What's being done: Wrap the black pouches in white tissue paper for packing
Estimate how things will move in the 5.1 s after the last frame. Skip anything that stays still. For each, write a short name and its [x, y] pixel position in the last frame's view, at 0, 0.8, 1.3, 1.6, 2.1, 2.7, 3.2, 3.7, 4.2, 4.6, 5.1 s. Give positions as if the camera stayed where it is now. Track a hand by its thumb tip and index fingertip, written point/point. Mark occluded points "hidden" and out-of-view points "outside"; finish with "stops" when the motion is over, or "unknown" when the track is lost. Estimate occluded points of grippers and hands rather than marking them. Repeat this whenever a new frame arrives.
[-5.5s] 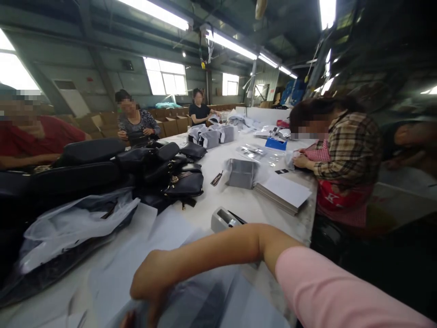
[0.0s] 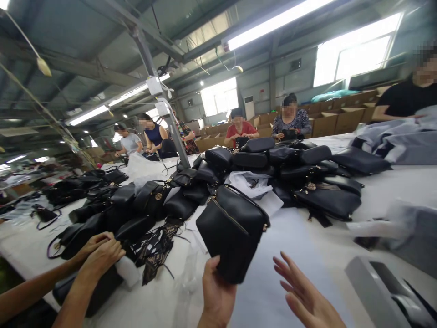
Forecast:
black pouch with gold zipper: [232, 232] outside outside outside outside outside outside outside outside [286, 321] [288, 327]
small white tissue sheet: hidden hidden hidden hidden [206, 221] [200, 243] outside outside outside outside outside
left hand: [220, 255]/[221, 245] outside/[230, 298] outside/[240, 318] outside [234, 215]/[231, 209] [194, 256]/[198, 246] outside/[240, 321] outside outside/[224, 317] outside outside
right hand: [290, 290]/[283, 255] outside/[321, 313] outside outside/[239, 323] unknown

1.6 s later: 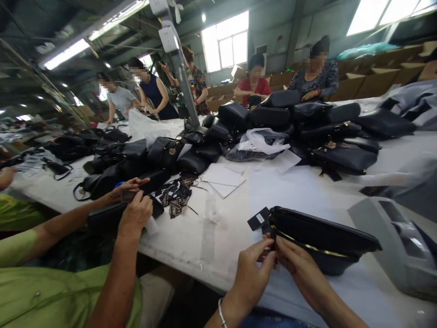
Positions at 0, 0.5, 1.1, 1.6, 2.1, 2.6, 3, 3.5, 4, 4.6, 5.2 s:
black pouch with gold zipper: [320, 242] [317, 241] [315, 239] [315, 240] [314, 242] [312, 242] [307, 233] [308, 237] [311, 238] stops
small white tissue sheet: hidden [224, 173] [233, 182] [337, 295] [286, 255] [274, 253] [274, 253] [272, 262] [270, 266] [271, 256] [269, 274]
left hand: [271, 250]/[273, 241] [252, 167]/[249, 163] [230, 190]/[230, 185] [271, 247]/[266, 235] [271, 252]/[264, 241] [258, 242]/[253, 233] [276, 255]/[271, 248] [277, 258]/[272, 256] [271, 263]/[271, 272] [264, 272]/[268, 247] [268, 264]/[268, 256]

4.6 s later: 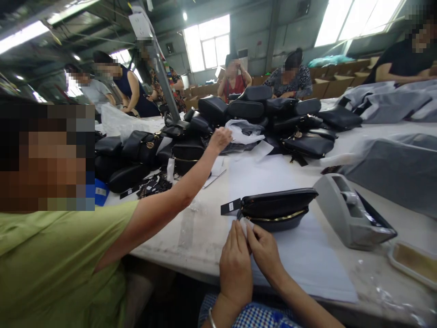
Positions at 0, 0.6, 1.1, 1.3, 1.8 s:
black pouch with gold zipper: [278, 210] [275, 210] [269, 209] stops
small white tissue sheet: [243, 230] [240, 245] [244, 243] stops
left hand: [237, 246]/[241, 223] [238, 235]/[241, 231] [250, 242]/[244, 241] stops
right hand: [245, 225]/[243, 240] [248, 227]/[251, 248] [304, 223]/[294, 222] [383, 215]/[380, 211] [397, 220]/[390, 218]

